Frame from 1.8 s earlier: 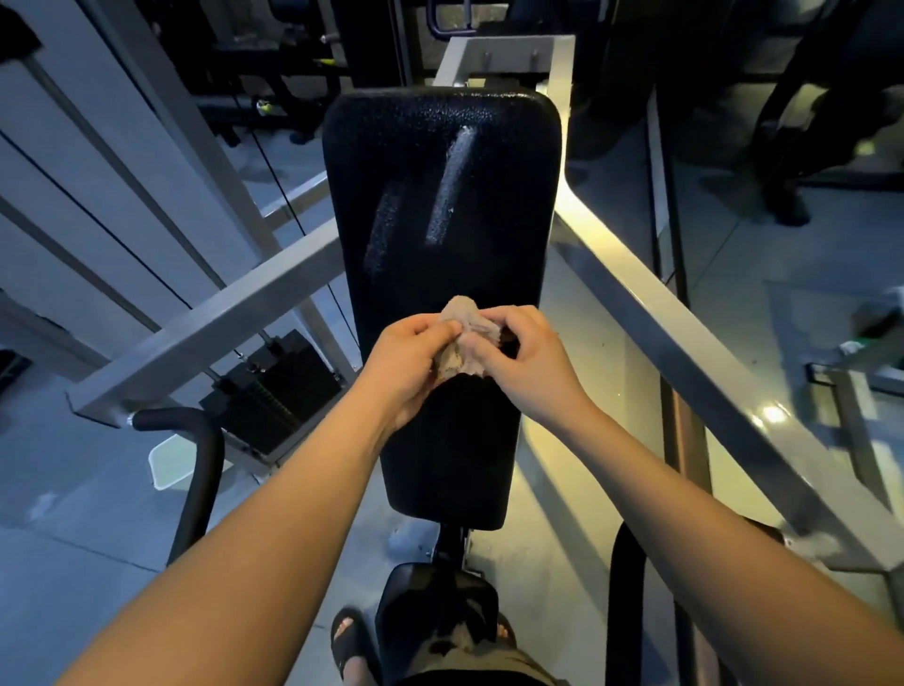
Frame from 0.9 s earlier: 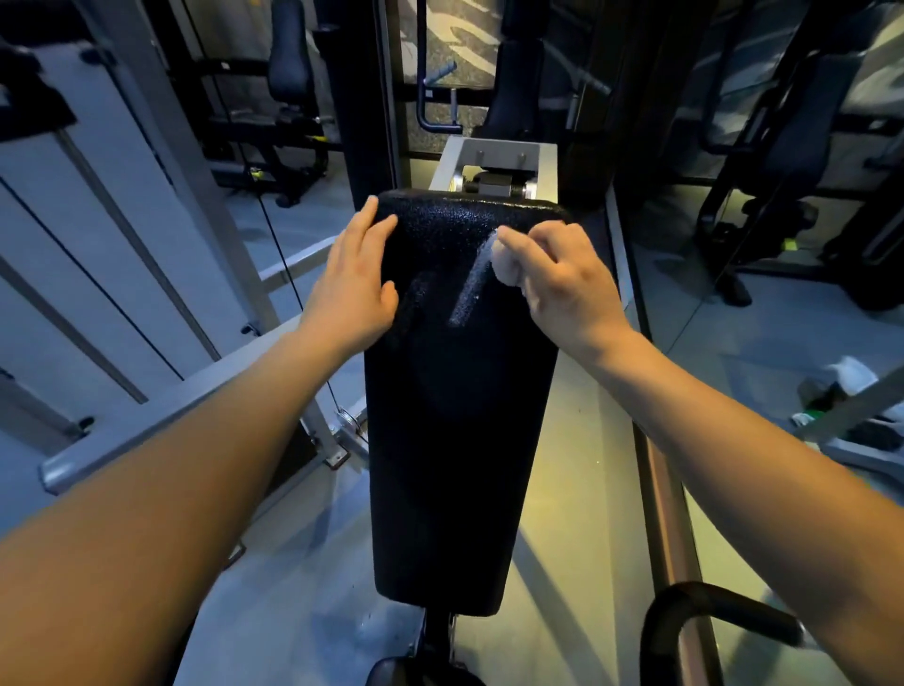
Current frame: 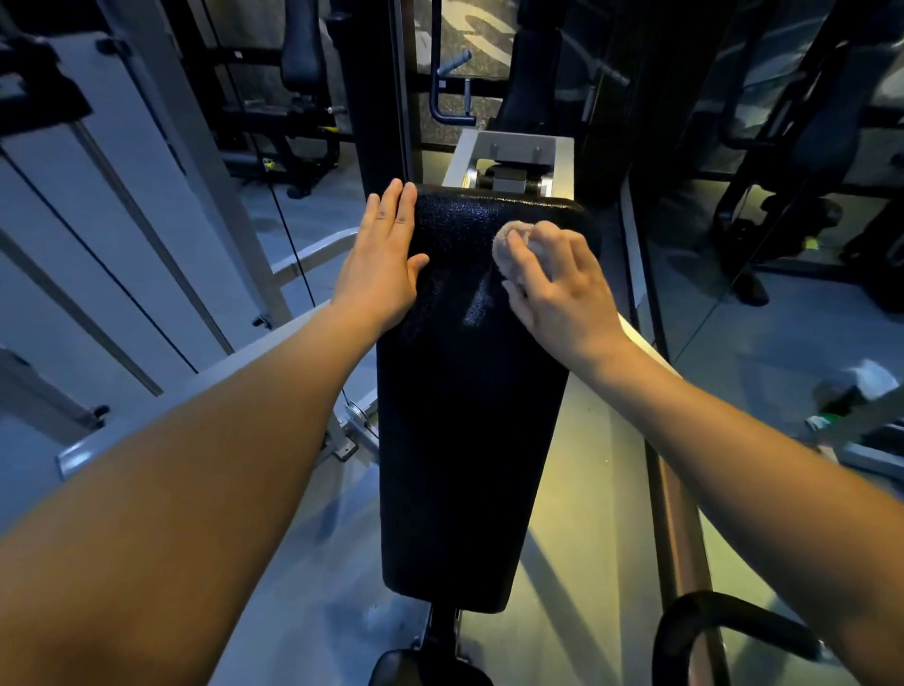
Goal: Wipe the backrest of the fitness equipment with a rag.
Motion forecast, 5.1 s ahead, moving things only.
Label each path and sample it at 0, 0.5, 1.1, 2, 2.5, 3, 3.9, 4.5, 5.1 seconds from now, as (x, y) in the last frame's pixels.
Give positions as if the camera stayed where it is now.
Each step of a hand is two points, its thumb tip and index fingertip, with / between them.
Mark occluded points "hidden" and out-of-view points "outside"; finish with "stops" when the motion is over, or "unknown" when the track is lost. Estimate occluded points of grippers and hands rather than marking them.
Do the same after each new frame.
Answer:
small beige rag: (513, 248) (498, 263) (485, 296) (464, 347) (456, 335) (480, 293) (501, 224) (500, 215) (478, 270)
left hand: (421, 251)/(403, 181) (421, 250)/(403, 181) (418, 251)/(402, 181) (417, 253)/(402, 183) (418, 253)/(403, 182) (419, 252)/(403, 180) (418, 252)/(402, 182) (417, 255)/(402, 183) (357, 288)/(371, 259)
right hand: (521, 273)/(520, 236) (532, 267)/(508, 268) (510, 305)/(489, 301) (489, 357)/(470, 353) (476, 342)/(461, 343) (495, 305)/(491, 296) (519, 238)/(518, 219) (523, 239)/(504, 215) (510, 296)/(485, 273)

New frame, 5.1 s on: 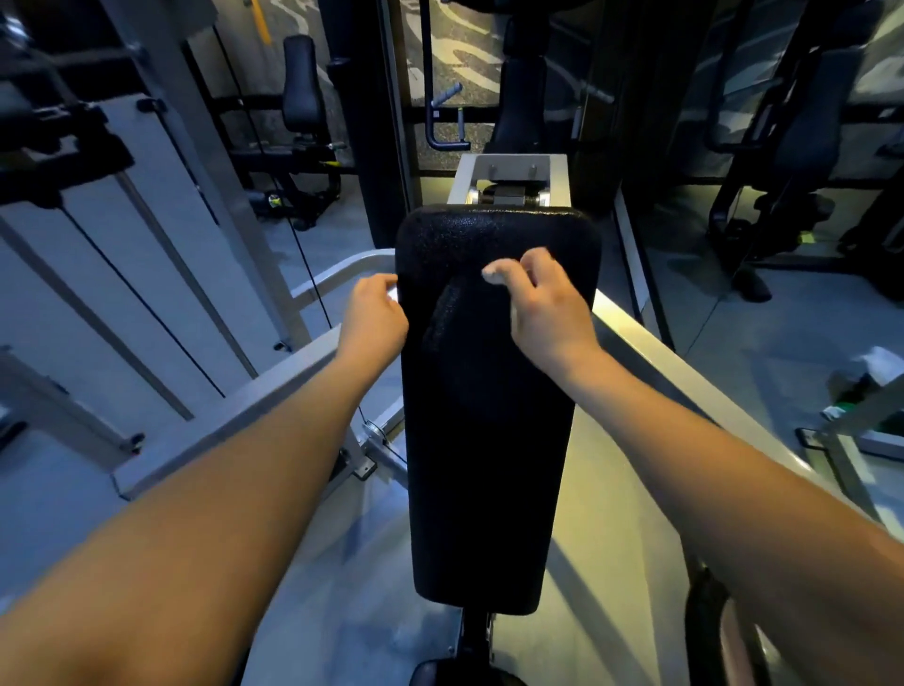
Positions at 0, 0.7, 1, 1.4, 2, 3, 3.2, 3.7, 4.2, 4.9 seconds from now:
small beige rag: (493, 274) (544, 291) (524, 414) (519, 299) (482, 297) (430, 296) (439, 387) (427, 380) (438, 409) (498, 449)
left hand: (384, 298)/(394, 273) (441, 416)/(405, 369) (448, 433)/(413, 383) (448, 430)/(412, 385) (423, 409)/(400, 355) (418, 423)/(397, 366) (423, 430)/(400, 370) (424, 458)/(404, 408) (416, 467)/(406, 408) (492, 451)/(483, 436)
right hand: (523, 296)/(499, 277) (575, 305)/(548, 287) (547, 436)/(523, 416) (540, 314)/(520, 300) (501, 309)/(488, 292) (458, 315)/(435, 298) (462, 405)/(438, 390) (459, 397)/(434, 385) (451, 413)/(447, 410) (505, 431)/(499, 438)

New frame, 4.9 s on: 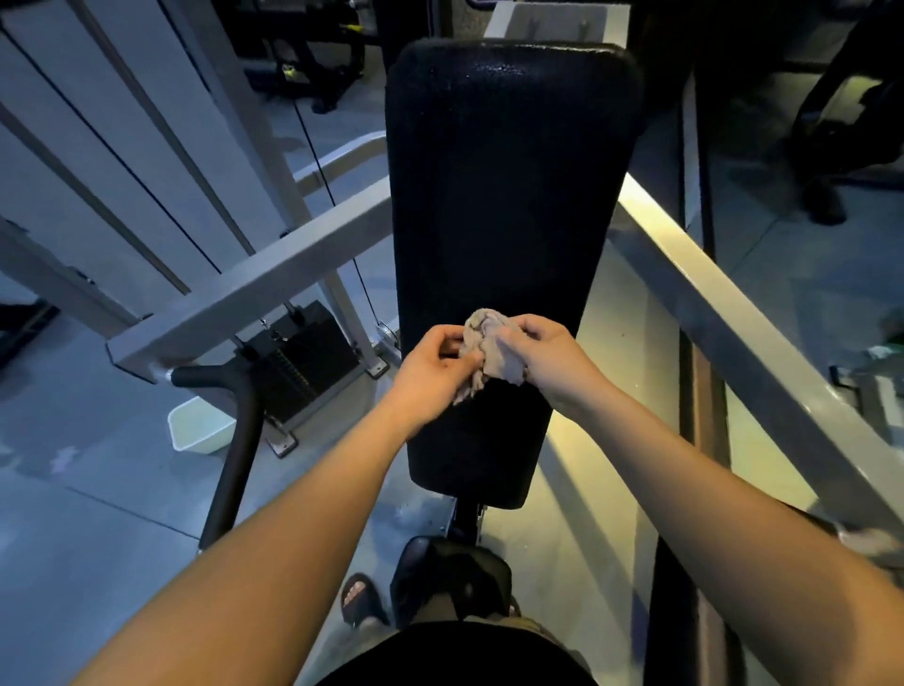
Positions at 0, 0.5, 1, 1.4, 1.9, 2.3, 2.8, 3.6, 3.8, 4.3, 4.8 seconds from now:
small beige rag: (489, 349) (500, 346) (401, 225) (466, 277) (454, 219) (482, 274) (378, 266) (385, 240) (382, 200) (389, 300) (389, 290)
left hand: (481, 351)/(475, 335) (494, 330)/(513, 341) (402, 229)/(393, 223) (472, 304)/(483, 290) (468, 259)/(470, 237) (475, 285)/(480, 261) (366, 265)/(373, 269) (381, 245)/(406, 254) (383, 212)/(405, 221) (392, 312)/(395, 330) (392, 288)/(403, 298)
right hand: (499, 332)/(492, 338) (511, 320)/(491, 328) (547, 253)/(540, 240) (537, 229)/(535, 214) (532, 227)/(533, 211) (532, 226)/(536, 209) (482, 224)/(473, 195) (467, 214)/(462, 184) stops

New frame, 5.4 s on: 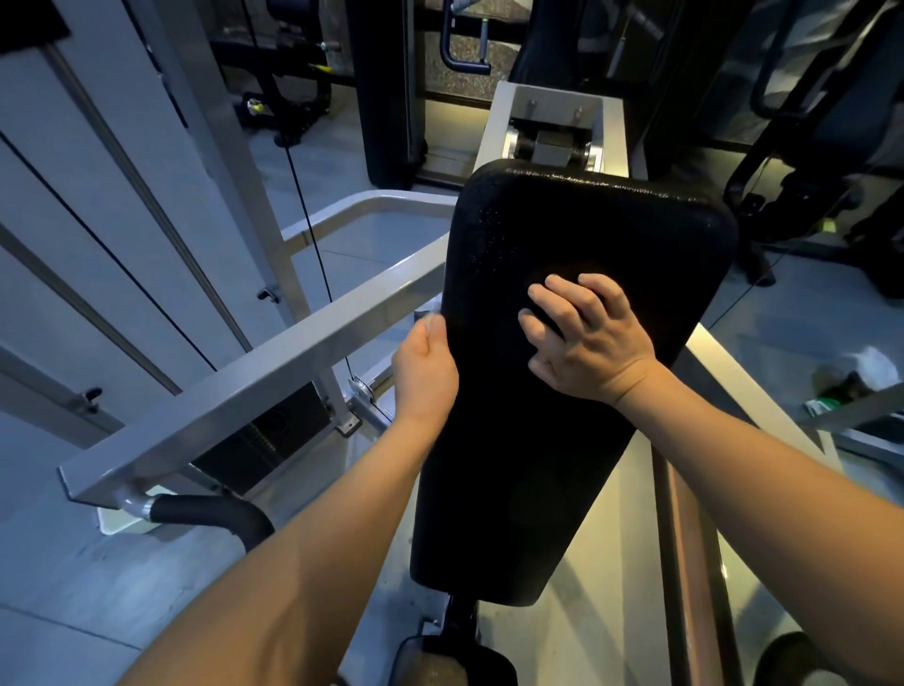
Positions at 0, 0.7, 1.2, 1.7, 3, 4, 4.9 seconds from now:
small beige rag: (428, 314) (462, 199) (458, 192) (539, 158) (479, 242) (484, 255) (530, 168)
left hand: (436, 319)/(457, 345) (459, 200)/(477, 174) (460, 218)/(465, 186) (530, 165)/(552, 157) (481, 297)/(498, 247) (482, 313)/(498, 260) (479, 194)/(541, 155)

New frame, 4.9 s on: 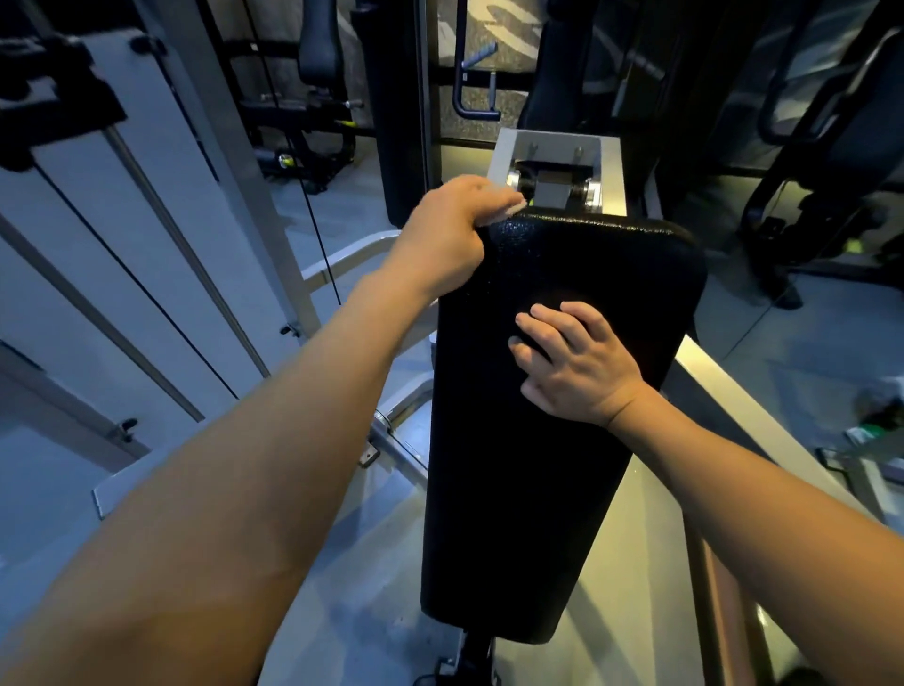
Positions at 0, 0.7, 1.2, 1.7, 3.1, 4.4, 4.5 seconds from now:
small beige rag: (508, 209) (430, 347) (428, 391) (429, 446) (523, 270) (456, 511) (420, 536)
left hand: (464, 234)/(518, 197) (438, 372)/(452, 333) (428, 412)/(452, 385) (420, 449)/(407, 421) (454, 432)/(454, 379) (444, 527)/(422, 494) (425, 548)/(404, 516)
right hand: (522, 364)/(517, 332) (524, 362)/(517, 335) (527, 363)/(519, 335) (528, 406)/(520, 370) (550, 302)/(529, 272) (466, 508)/(445, 508) (436, 535)/(412, 526)

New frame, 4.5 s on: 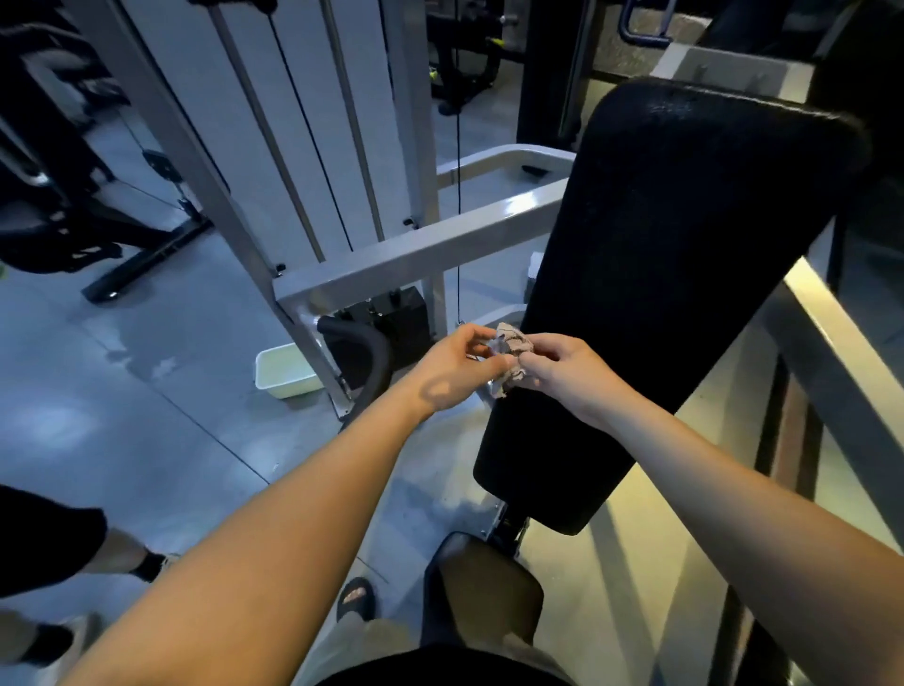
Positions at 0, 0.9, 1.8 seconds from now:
small beige rag: (508, 356) (288, 336) (336, 269)
left hand: (512, 359)/(498, 342) (230, 280)/(258, 310) (313, 247)/(320, 250)
right hand: (521, 360)/(503, 349) (325, 314)/(312, 324) (371, 279)/(370, 277)

